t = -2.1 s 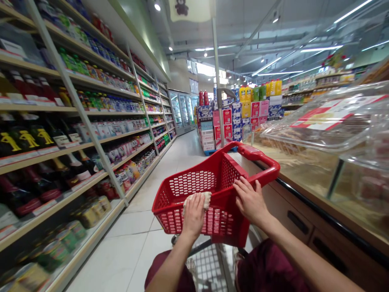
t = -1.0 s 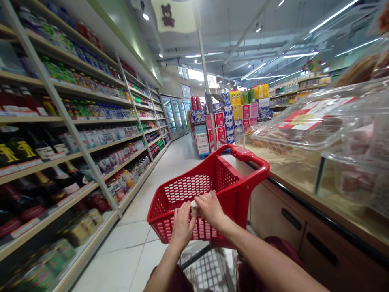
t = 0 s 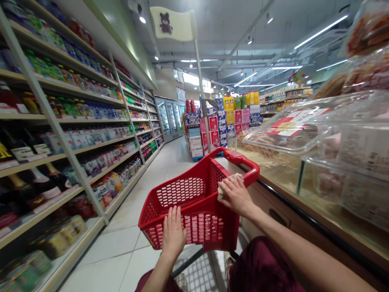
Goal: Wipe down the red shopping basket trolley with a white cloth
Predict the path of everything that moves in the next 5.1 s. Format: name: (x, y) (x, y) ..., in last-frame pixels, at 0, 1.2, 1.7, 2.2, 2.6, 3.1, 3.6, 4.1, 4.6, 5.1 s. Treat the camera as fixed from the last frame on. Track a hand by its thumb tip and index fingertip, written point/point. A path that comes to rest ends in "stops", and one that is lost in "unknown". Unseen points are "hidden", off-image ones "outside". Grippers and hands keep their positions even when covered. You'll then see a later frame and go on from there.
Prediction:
white cloth: (227, 187) (206, 210) (164, 232) (189, 231) (208, 228) (220, 217) (236, 194) (238, 178) (239, 181) (252, 169)
left hand: (180, 225)/(179, 208) (173, 230)/(174, 210) (142, 256)/(140, 235) (151, 248)/(149, 230) (166, 236)/(165, 217) (186, 225)/(185, 207) (185, 227)/(185, 207) (186, 228)/(185, 207) stops
right hand: (225, 196)/(222, 182) (211, 220)/(202, 215) (160, 248)/(155, 244) (180, 244)/(177, 242) (201, 235)/(197, 231) (222, 219)/(214, 216) (241, 202)/(230, 198) (241, 190)/(230, 186) (243, 183)/(233, 180) (252, 175)/(246, 168)

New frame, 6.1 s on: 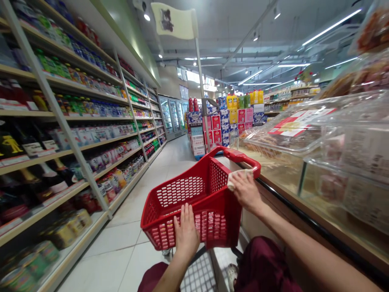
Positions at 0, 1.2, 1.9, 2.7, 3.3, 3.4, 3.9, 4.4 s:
white cloth: (238, 178) (231, 187) (216, 197) (225, 187) (202, 203) (208, 197) (206, 200) (208, 194)
left hand: (192, 229)/(190, 206) (193, 229)/(193, 208) (193, 229)/(193, 208) (195, 229)/(193, 208) (181, 229)/(178, 210) (181, 230)/(178, 210) (177, 232)/(173, 212) (168, 232)/(168, 211)
right hand: (236, 186)/(230, 178) (232, 193)/(225, 185) (218, 203)/(212, 193) (221, 196)/(217, 187) (205, 208)/(199, 199) (206, 205)/(201, 196) (208, 205)/(203, 196) (210, 199)/(204, 192)

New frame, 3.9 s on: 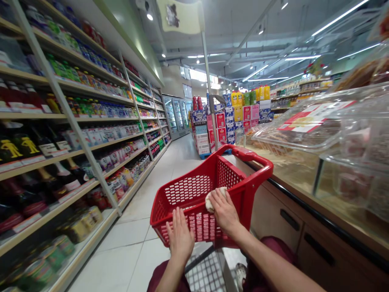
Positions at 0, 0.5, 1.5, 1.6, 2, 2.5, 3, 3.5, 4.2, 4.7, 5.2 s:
red shopping basket trolley: (208, 199) (209, 195) (209, 190) (207, 189) (206, 189) (209, 188) (207, 187) (201, 186) (198, 185) (200, 188) (200, 188)
white cloth: (214, 199) (215, 193) (207, 198) (195, 210) (205, 210) (228, 206) (215, 208) (218, 202) (223, 196) (230, 216) (229, 211)
left hand: (185, 230)/(181, 210) (176, 230)/(176, 210) (190, 241)/(184, 217) (194, 240)/(188, 217) (193, 236)/(191, 213) (196, 230)/(197, 208) (205, 233)/(206, 208) (191, 227)/(194, 206) (201, 217)/(202, 206) (205, 224)/(205, 208) (201, 225)/(203, 209)
right hand: (216, 204)/(210, 194) (217, 198)/(211, 190) (208, 205)/(201, 198) (202, 213)/(194, 204) (210, 215)/(201, 207) (225, 220)/(219, 208) (221, 215)/(212, 206) (218, 213)/(211, 204) (228, 212)/(221, 204) (234, 217)/(227, 218) (231, 218)/(226, 213)

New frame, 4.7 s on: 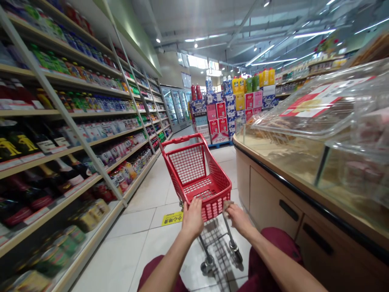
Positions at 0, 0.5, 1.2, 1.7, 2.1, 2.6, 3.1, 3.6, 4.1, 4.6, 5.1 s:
white cloth: (227, 207) (226, 201) (234, 186) (210, 201) (199, 205) (215, 207) (227, 206) (215, 198) (206, 202) (221, 194) (220, 194)
left hand: (200, 215)/(201, 199) (197, 216)/(199, 201) (194, 217)/(198, 201) (190, 215)/(196, 197) (188, 214)/(193, 194) (189, 215)/(195, 198) (195, 212)/(200, 202) (191, 219)/(195, 203) (190, 222)/(196, 204) stops
right hand: (230, 208)/(223, 209) (228, 209)/(223, 204) (239, 195)/(236, 184) (212, 215)/(206, 209) (202, 213)/(197, 211) (215, 212)/(212, 214) (229, 213)/(225, 215) (216, 203)/(209, 197) (213, 207)/(203, 200) (220, 201)/(213, 193) (221, 199)/(215, 192)

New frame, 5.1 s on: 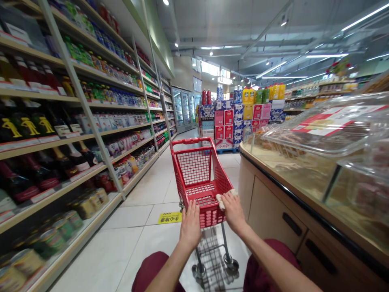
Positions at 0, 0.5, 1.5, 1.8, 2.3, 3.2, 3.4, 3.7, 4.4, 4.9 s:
white cloth: (225, 199) (218, 204) (221, 201) (216, 203) (224, 199) (212, 203) (216, 199) (204, 205) (210, 212) (206, 212)
left hand: (193, 223)/(198, 205) (192, 224)/(198, 206) (192, 224)/(198, 205) (192, 224)/(198, 205) (192, 224)/(198, 205) (192, 221)/(197, 201) (214, 212)/(215, 198) (195, 208)/(201, 200) (205, 215)/(211, 205) (198, 215)/(205, 205)
right hand: (226, 204)/(220, 196) (214, 211)/(211, 197) (222, 208)/(216, 198) (221, 209)/(215, 199) (224, 207)/(220, 197) (217, 218)/(209, 200) (225, 210)/(218, 191) (232, 207)/(222, 194) (225, 218)/(215, 202) (228, 216)/(219, 199)

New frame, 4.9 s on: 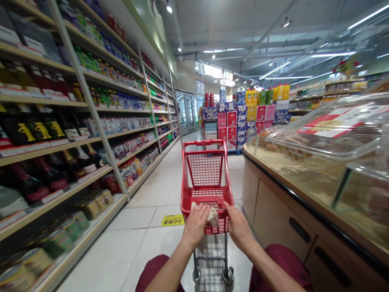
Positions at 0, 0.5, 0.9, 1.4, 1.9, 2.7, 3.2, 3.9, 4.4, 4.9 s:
red shopping basket trolley: (206, 187) (207, 187) (208, 188) (208, 187) (209, 188) (209, 189) (208, 190) (203, 200) stops
white cloth: (209, 214) (216, 218) (197, 216) (212, 215) (217, 216) (201, 218) (245, 222) (202, 203) (191, 199) (194, 197)
left hand: (201, 217)/(208, 207) (218, 217)/(218, 213) (196, 217)/(201, 210) (205, 218)/(211, 209) (207, 220)/(213, 210) (194, 216)/(200, 213) (239, 225)/(241, 222) (193, 201)/(201, 195) (180, 199)/(189, 192) (180, 207)/(187, 191)
right hand: (232, 219)/(222, 202) (234, 222)/(226, 203) (233, 223)/(224, 206) (232, 221)/(224, 202) (236, 220)/(228, 201) (228, 220)/(225, 206) (257, 202)/(254, 194) (256, 204)/(252, 206) (244, 206)/(237, 204) (187, 203)/(184, 190)

